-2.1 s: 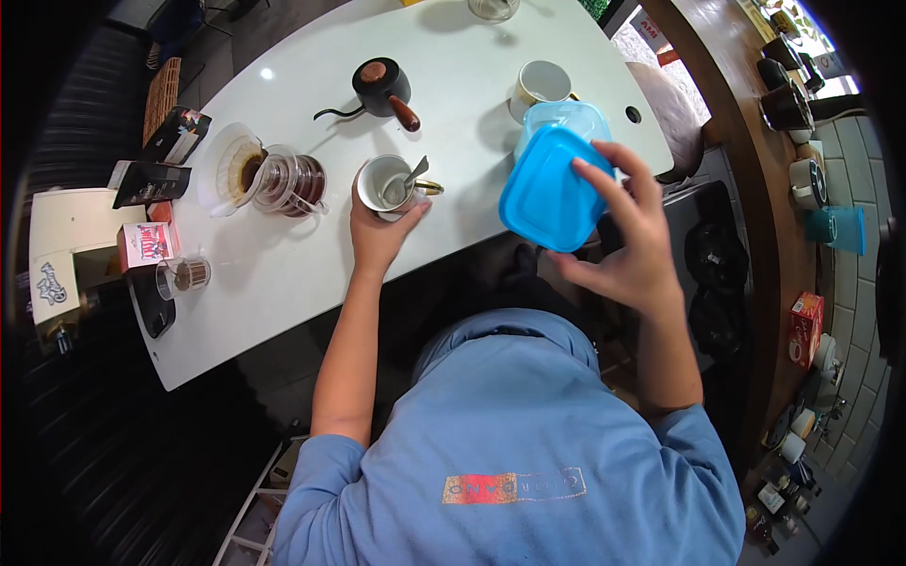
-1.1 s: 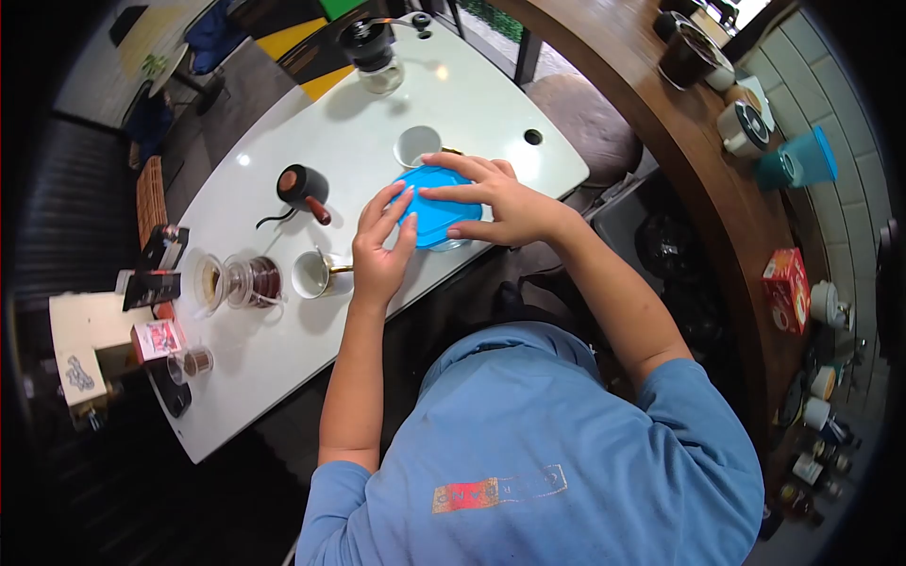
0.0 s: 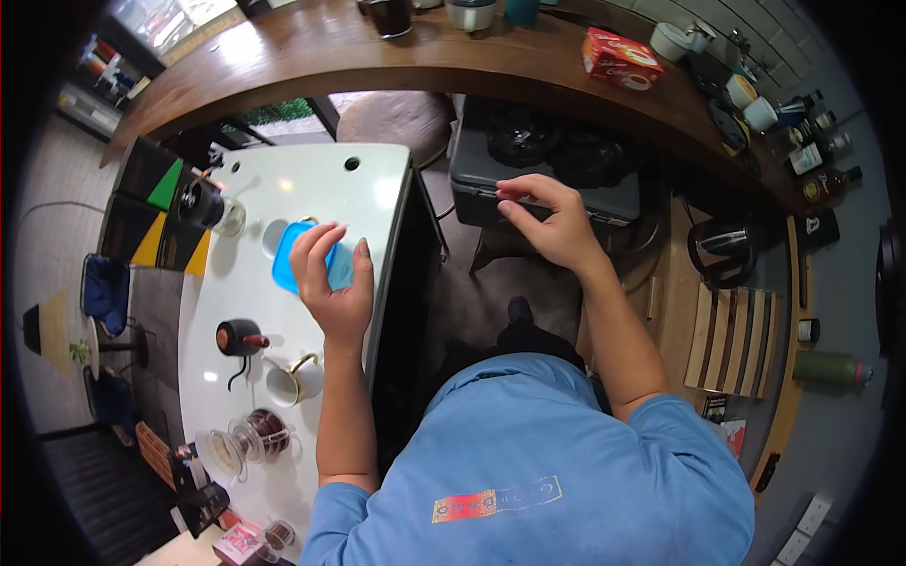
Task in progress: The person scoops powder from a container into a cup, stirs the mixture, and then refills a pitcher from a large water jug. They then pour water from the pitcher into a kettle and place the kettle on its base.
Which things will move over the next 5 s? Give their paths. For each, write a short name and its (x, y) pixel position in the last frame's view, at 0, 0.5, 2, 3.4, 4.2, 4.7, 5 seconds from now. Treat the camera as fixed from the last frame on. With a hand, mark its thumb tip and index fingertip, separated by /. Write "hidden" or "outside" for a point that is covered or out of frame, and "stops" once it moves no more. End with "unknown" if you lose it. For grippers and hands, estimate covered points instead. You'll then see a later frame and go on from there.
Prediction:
white mug with gold handle: hidden (721, 40) outside (264, 510) outside (457, 533) (467, 529)
left hand: (356, 242)/(337, 228) (609, 68)/(601, 66) (707, 1)/outside (303, 514)/(303, 512) (470, 549)/(470, 552) (464, 514)/(464, 517) (474, 511)/(476, 515)
right hand: (505, 209)/(502, 190) (713, 90)/(714, 87) (725, 6)/outside (323, 486)/(241, 468) (460, 540)/(435, 555) (385, 447)/(378, 438) (383, 461)/(374, 449)

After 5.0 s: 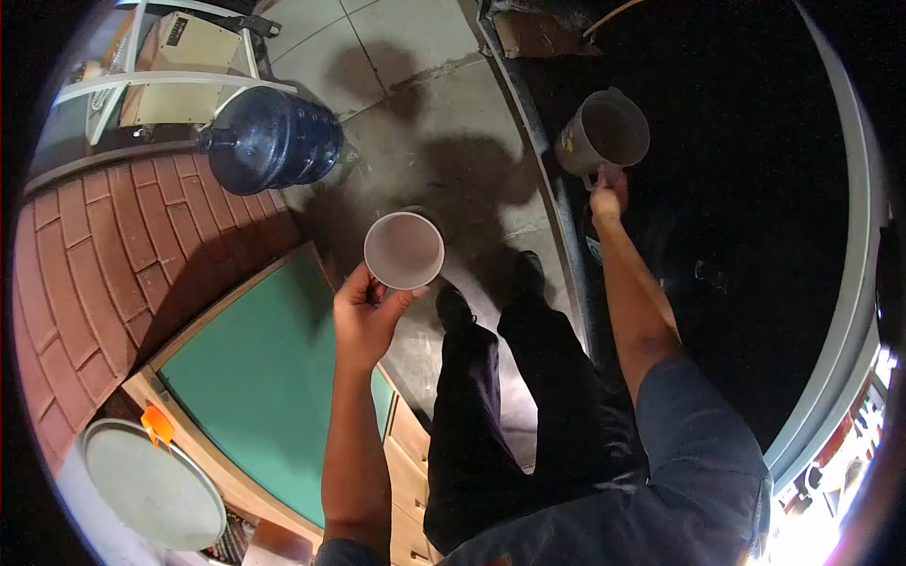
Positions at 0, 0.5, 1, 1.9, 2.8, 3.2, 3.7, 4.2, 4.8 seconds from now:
white mug with gold handle: (403, 250) (266, 359) outside hidden hidden hidden hidden hidden (146, 475)
translucent pitcher with flower print: (604, 136) (638, 216) hidden hidden hidden hidden hidden hidden (604, 233)
left hand: (421, 289)/(403, 270) (296, 413)/(272, 409) outside unknown
right hand: (597, 164)/(614, 170) (705, 321)/(702, 307) unknown

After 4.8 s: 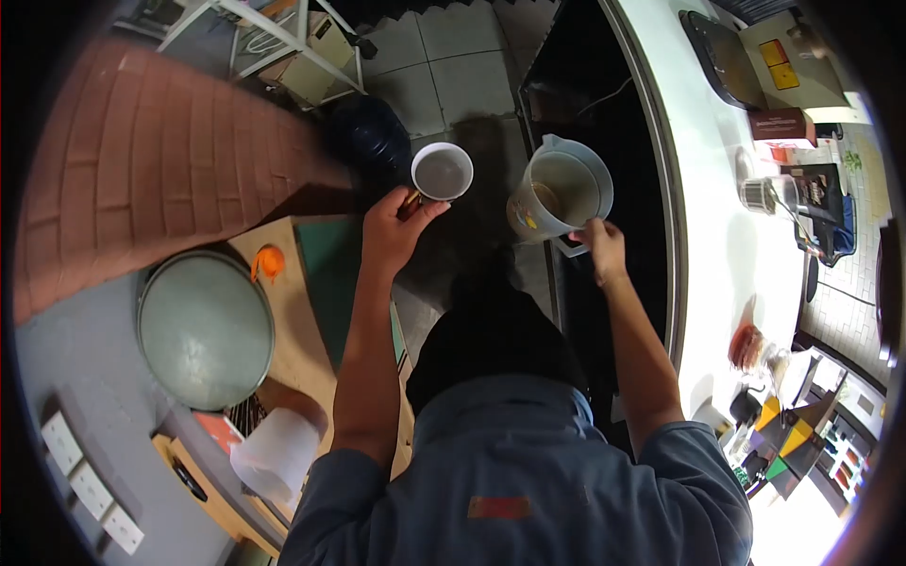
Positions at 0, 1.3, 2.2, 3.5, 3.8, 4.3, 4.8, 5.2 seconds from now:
white mug with gold handle: (442, 173) (469, 164) (728, 425) outside outside outside stops
translucent pitcher with flower print: (562, 191) (591, 190) hidden hidden hidden hidden hidden hidden
left hand: (443, 201)/(420, 206) (464, 177)/(457, 168) (698, 460)/(711, 427) outside outside outside stops
right hand: (590, 219)/(580, 226) (586, 204)/(582, 211) (688, 466)/(771, 442) outside outside outside stops

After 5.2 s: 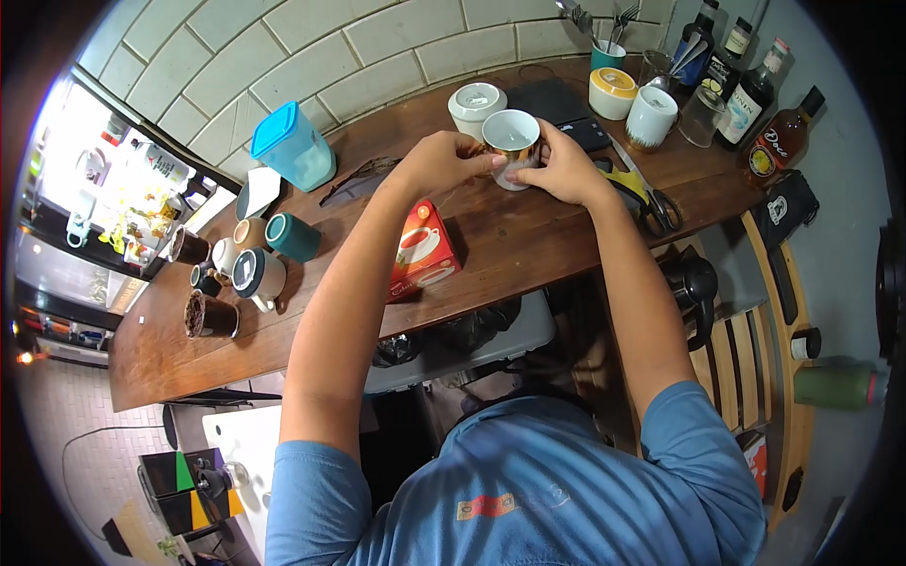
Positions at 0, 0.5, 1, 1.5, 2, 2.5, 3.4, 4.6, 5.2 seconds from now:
long metal spoon: (677, 65) (677, 65) (677, 65) (673, 71) (670, 70) (674, 62) (544, 78) (537, 108) (542, 106)
left hand: (503, 166)/(483, 164) (509, 161)/(483, 170) (503, 160)/(472, 166) (509, 115)/(472, 122) (517, 110)/(480, 117) (501, 119)/(474, 121) (487, 174)/(467, 156) (476, 182)/(454, 160) (305, 344)/(295, 328)
right hand: (513, 178)/(515, 127) (523, 178)/(524, 123) (686, 61)/(701, 55) (690, 46)/(707, 40) (691, 38)/(711, 37) (689, 21)/(695, 24) (587, 28)/(592, 29) (574, 96)/(587, 84) (602, 61)/(622, 65)

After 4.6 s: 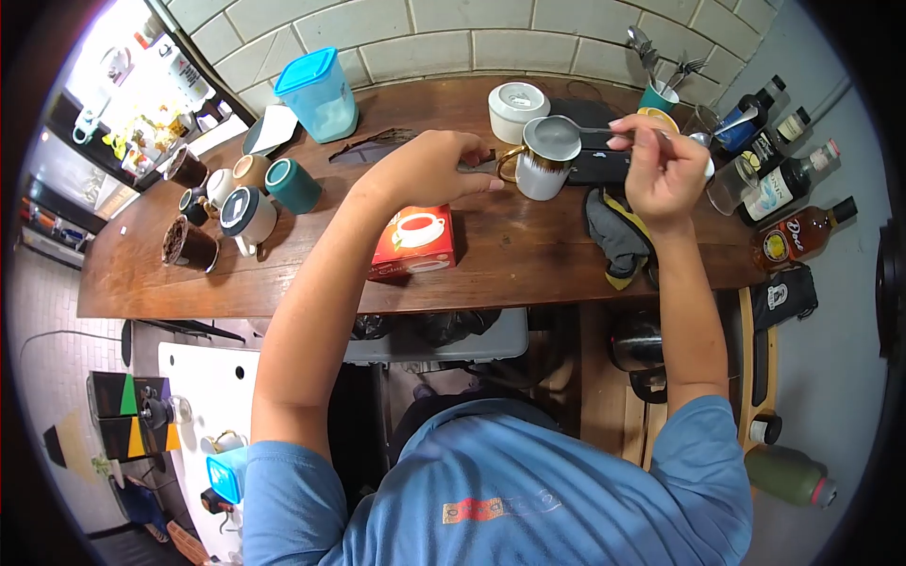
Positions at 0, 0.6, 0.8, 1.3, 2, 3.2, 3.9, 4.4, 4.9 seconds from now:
long metal spoon: (583, 132) (585, 133) (581, 146) (573, 151) hidden hidden hidden hidden hidden
left hand: (497, 187)/(480, 157) (278, 307)/(272, 287) (254, 374)/(251, 357) (297, 383)/(294, 364) (293, 374)/(288, 357) (269, 533)/(250, 528) (269, 534)/(248, 526) (235, 548)/(225, 541) (237, 534)/(231, 528)
right hand: (625, 133)/(642, 125) (665, 109)/(682, 119) (641, 116)/(656, 122) (600, 115)/(622, 123) (411, 284)/(427, 272) (257, 522)/(254, 517) (266, 518)/(258, 507) (268, 518)/(263, 508) (299, 509)/(293, 495)

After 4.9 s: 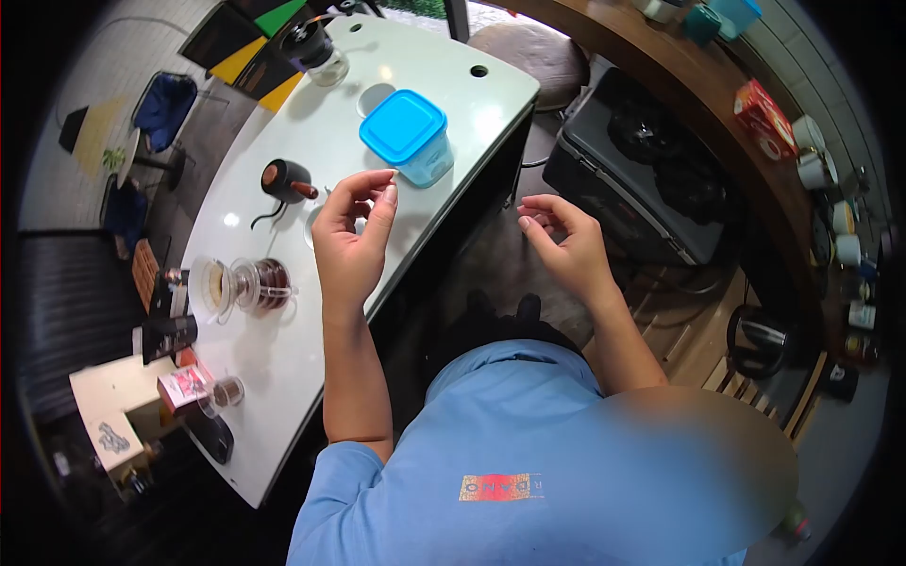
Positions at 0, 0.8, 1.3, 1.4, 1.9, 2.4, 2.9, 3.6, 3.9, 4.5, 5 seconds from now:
black gooseneck kettle with wooden handle: (286, 181) (286, 181) (285, 174) (286, 173) (273, 134) (419, 5) (755, 283) (733, 352) (715, 366) (684, 398) (681, 399)
left hand: (392, 191)/(389, 176) (270, 201)/(267, 196) (275, 174)/(271, 170) (274, 175)/(269, 169) (256, 133)/(252, 126) outside (760, 295)/(773, 281) (724, 353)/(715, 345) (694, 365)/(688, 361) (664, 398)/(662, 393) (657, 402)/(655, 398)
right hand: (525, 221)/(525, 202) (293, 174)/(305, 160) (296, 194)/(319, 195) (299, 198)/(321, 195) (283, 153)/(300, 159) (440, 47)/(452, 63) (737, 325)/(722, 323) (713, 372)/(702, 369) (699, 375)/(688, 371) (678, 401)/(671, 395) (672, 404)/(665, 399)

